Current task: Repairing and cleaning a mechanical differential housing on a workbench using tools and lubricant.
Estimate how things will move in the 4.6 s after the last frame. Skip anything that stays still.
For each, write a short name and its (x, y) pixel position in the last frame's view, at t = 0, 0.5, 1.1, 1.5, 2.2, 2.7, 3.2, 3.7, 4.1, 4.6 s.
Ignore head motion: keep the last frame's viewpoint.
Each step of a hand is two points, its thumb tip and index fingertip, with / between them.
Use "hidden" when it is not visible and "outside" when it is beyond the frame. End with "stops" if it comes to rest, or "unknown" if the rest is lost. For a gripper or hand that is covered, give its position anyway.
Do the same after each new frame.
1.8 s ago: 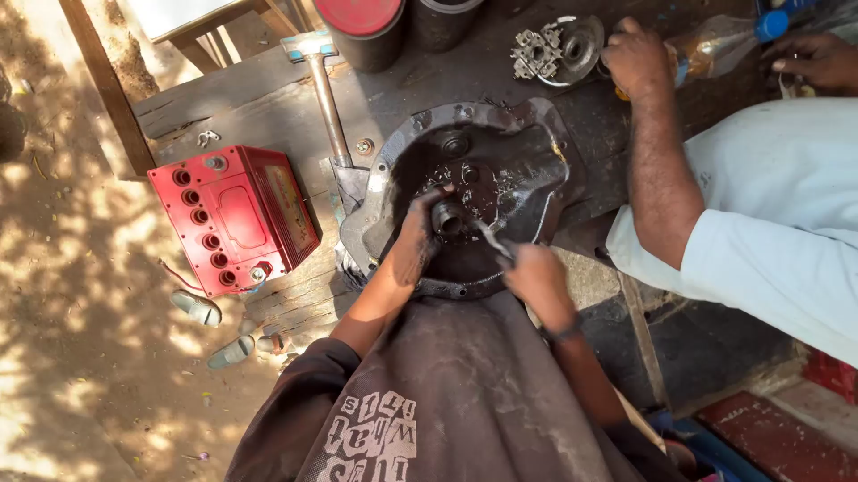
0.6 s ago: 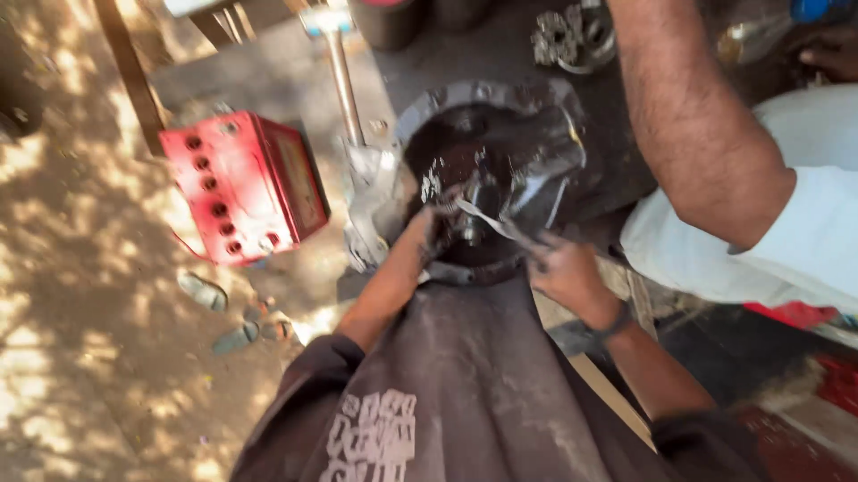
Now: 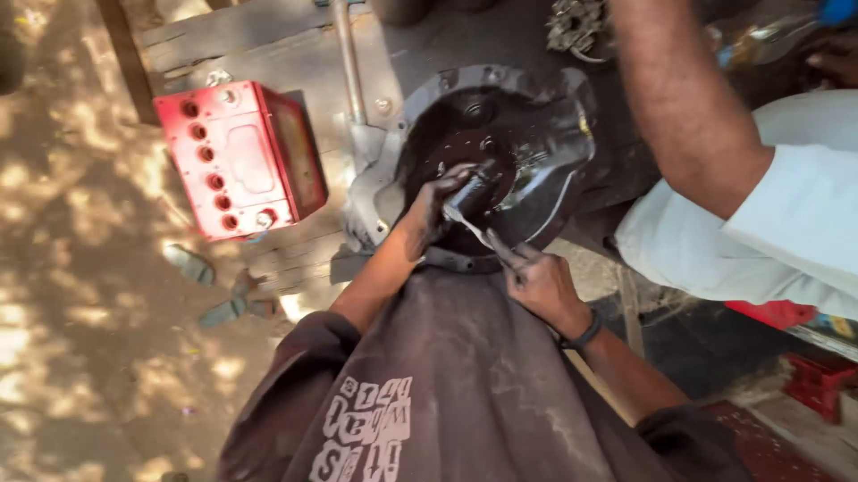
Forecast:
white toothbrush: (484, 238) (509, 209) (480, 219) (529, 195) (480, 219) (493, 213) (481, 227) (529, 202) (491, 223) (491, 224)
dark cylindrical metal motor part: (468, 198) (463, 197) (464, 181) (445, 190) (453, 195) (456, 207) (450, 194) (450, 199) (457, 194) (448, 200)
left hand: (460, 181)/(484, 168) (446, 174)/(478, 149) (442, 159)/(471, 158) (439, 187)/(445, 162) (432, 164)/(455, 167) (448, 188)/(451, 173) (429, 158)/(464, 158) (442, 177)/(457, 173) (448, 176)/(460, 161) (433, 172)/(458, 165)
right hand: (508, 266)/(492, 236) (525, 245)/(523, 225) (498, 251)/(488, 214) (529, 222)/(536, 223) (496, 252)/(480, 214) (517, 244)/(504, 204) (511, 254)/(489, 217) (538, 233)/(541, 220) (511, 245)/(497, 211) (523, 244)/(499, 206)

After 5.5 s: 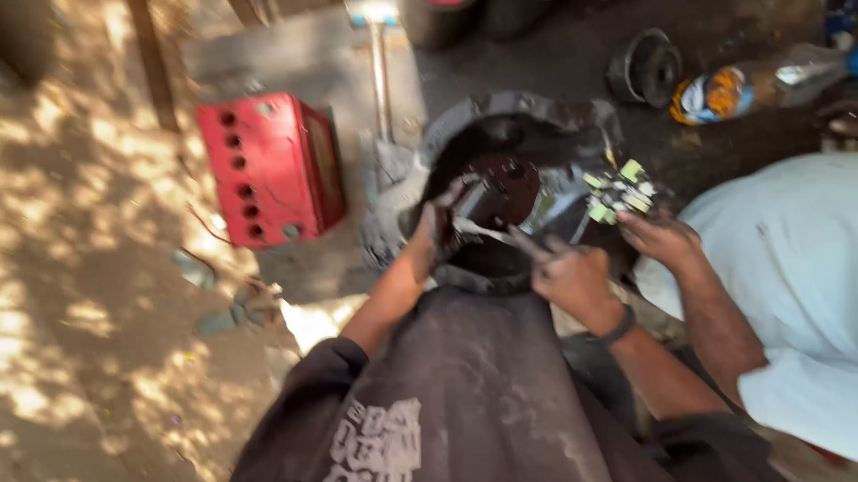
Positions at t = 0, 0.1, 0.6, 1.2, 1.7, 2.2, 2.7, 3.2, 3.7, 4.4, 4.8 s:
white toothbrush: (501, 237) (487, 242) (515, 227) (499, 243) (528, 193) (489, 227) (519, 213) (514, 209) (508, 213) (503, 224) (524, 223)
left hand: (457, 182)/(478, 177) (461, 173)/(481, 167) (468, 195)/(482, 177) (470, 199)/(483, 178) (445, 189)/(465, 170) (453, 181)/(472, 166) (446, 177)/(477, 174) (452, 187)/(474, 166) (464, 196)/(475, 175) (470, 202)/(485, 173) (476, 208)/(485, 180)
right hand: (535, 268)/(503, 224) (532, 275)/(504, 230) (533, 259)/(520, 217) (537, 251)/(547, 262) (537, 218)/(541, 211) (517, 252)/(513, 234) (533, 244)/(520, 210) (533, 248)/(532, 243) (538, 254)/(520, 209) (541, 261)/(530, 238) (554, 271)/(541, 246)

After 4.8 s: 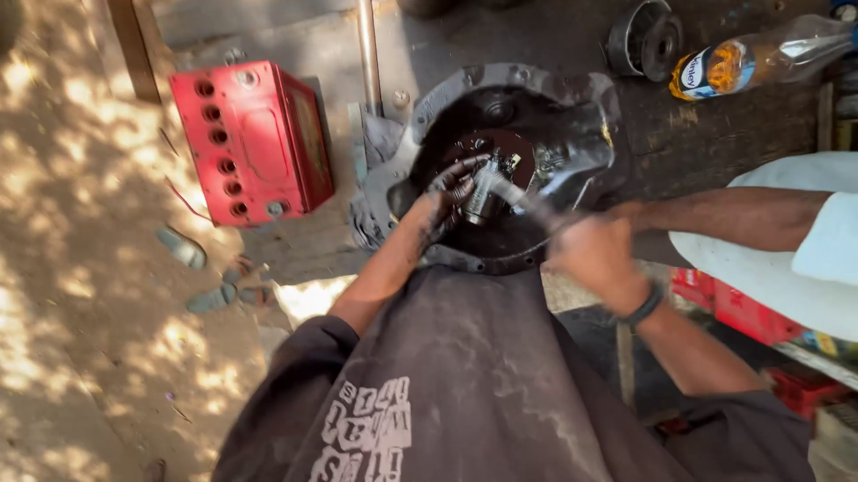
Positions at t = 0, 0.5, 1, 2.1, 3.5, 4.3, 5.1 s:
white toothbrush: (526, 202) (562, 165) (531, 154) (514, 214) (492, 194) (491, 181) (471, 167)
dark cylindrical metal motor part: (484, 195) (484, 185) (467, 197) (458, 179) (467, 146) (468, 166) (452, 155)
left hand: (476, 187)/(486, 159) (470, 169)/(486, 150) (453, 161)/(476, 162) (441, 147)/(465, 155) (448, 127)/(472, 126) (451, 138)/(474, 139) (441, 122)/(462, 126)
right hand: (556, 251)/(544, 226) (579, 226)/(575, 200) (546, 182)/(554, 179) (533, 246)/(521, 201) (479, 245)/(509, 195) (480, 243)/(508, 181) (470, 223)/(490, 170)

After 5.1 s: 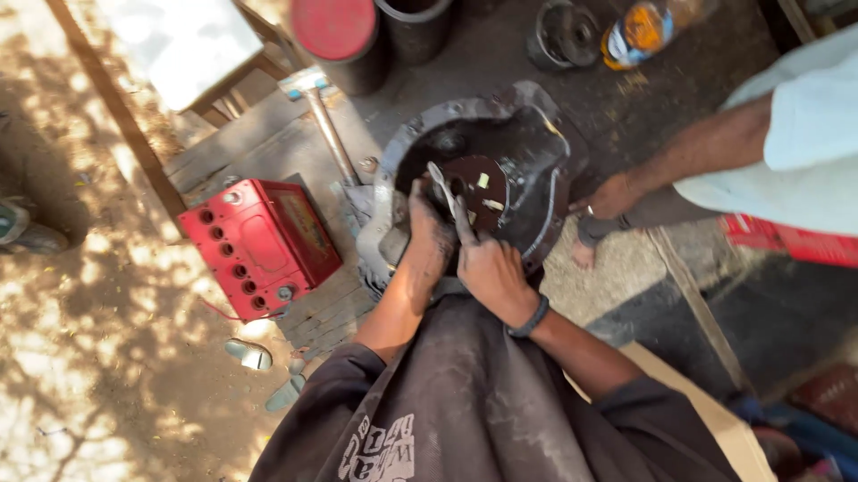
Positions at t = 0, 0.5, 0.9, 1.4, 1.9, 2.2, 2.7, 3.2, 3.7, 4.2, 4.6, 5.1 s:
white toothbrush: (452, 202) (463, 227) (456, 218) (500, 184) (477, 225) (480, 207) (469, 226) (490, 217) (475, 236) (478, 192) (480, 226) (471, 227)
dark cylindrical metal motor part: (440, 199) (450, 189) (454, 189) (436, 195) (445, 200) (436, 195) (424, 189) (444, 186) (430, 173) (409, 178) (426, 184) (438, 194)
left hand: (420, 177)/(439, 173) (422, 174)/(440, 169) (430, 172)/(444, 170) (411, 180)/(427, 174) (428, 177)/(442, 179) (443, 181)/(418, 182) (409, 169)/(414, 159) (443, 159)/(436, 140) (415, 170)/(418, 129) (397, 162)/(388, 140) (407, 160)/(413, 156) (428, 164)/(424, 149)
right hand: (471, 250)/(468, 199) (489, 271)/(477, 218) (486, 269)/(469, 212) (507, 223)/(511, 220) (508, 258)/(482, 215) (507, 226)/(484, 198) (473, 256)/(454, 237) (507, 265)/(486, 232) (492, 273)/(470, 245) (488, 220)/(490, 220) (501, 252)/(476, 231) (492, 262)/(475, 214)

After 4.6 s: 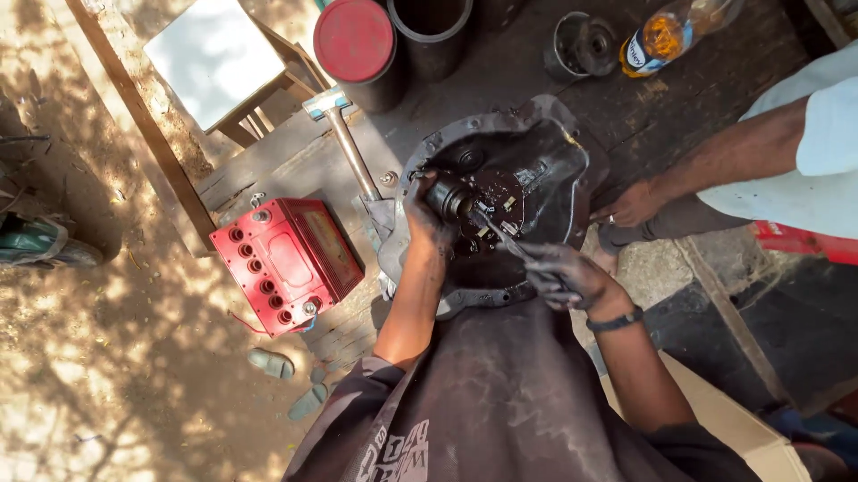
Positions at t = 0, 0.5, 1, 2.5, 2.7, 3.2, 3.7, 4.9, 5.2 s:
white toothbrush: (505, 238) (496, 239) (502, 224) (544, 223) (547, 235) (556, 215) (536, 211) (545, 224) (546, 225)
dark cylindrical metal motor part: (449, 198) (462, 208) (423, 166) (450, 181) (495, 179) (492, 199) (491, 216) (505, 225) (494, 224)
left hand: (430, 176)/(435, 172) (451, 179)/(446, 164) (440, 170)/(424, 130) (496, 193)/(457, 131) (516, 188)/(502, 130) (478, 195)/(484, 187) (476, 204)/(498, 195) (504, 237)/(504, 198) (506, 237)/(504, 194)
right hand: (528, 263)/(501, 244) (519, 274)/(500, 227) (543, 259)/(511, 201) (565, 255)/(553, 219) (561, 263)/(553, 234) (564, 238)/(568, 209) (560, 239)/(541, 203) (593, 247)/(553, 217) (601, 245)/(558, 216)

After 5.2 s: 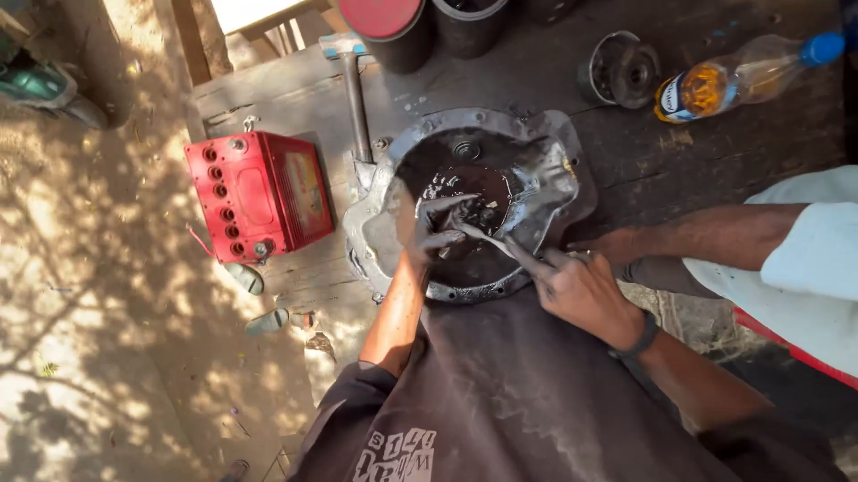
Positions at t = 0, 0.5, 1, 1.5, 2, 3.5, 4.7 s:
white toothbrush: (496, 242) (509, 179) (501, 223) (467, 231) (469, 241) (482, 216) (469, 217)
dark cylindrical metal motor part: (449, 224) (436, 208) (434, 212) (441, 220) (443, 215) (455, 221) (445, 207)
left hand: (455, 242)/(469, 196) (441, 226)/(437, 177) (444, 247)/(450, 189) (423, 247)/(450, 197) (426, 249)/(442, 193) (457, 250)/(473, 197) (467, 214)/(443, 179)
right hand: (540, 277)/(509, 239) (519, 212)/(524, 206) (530, 246)/(518, 224) (499, 257)/(469, 219) (514, 268)/(479, 232) (519, 243)/(498, 217) (505, 260)/(484, 210)

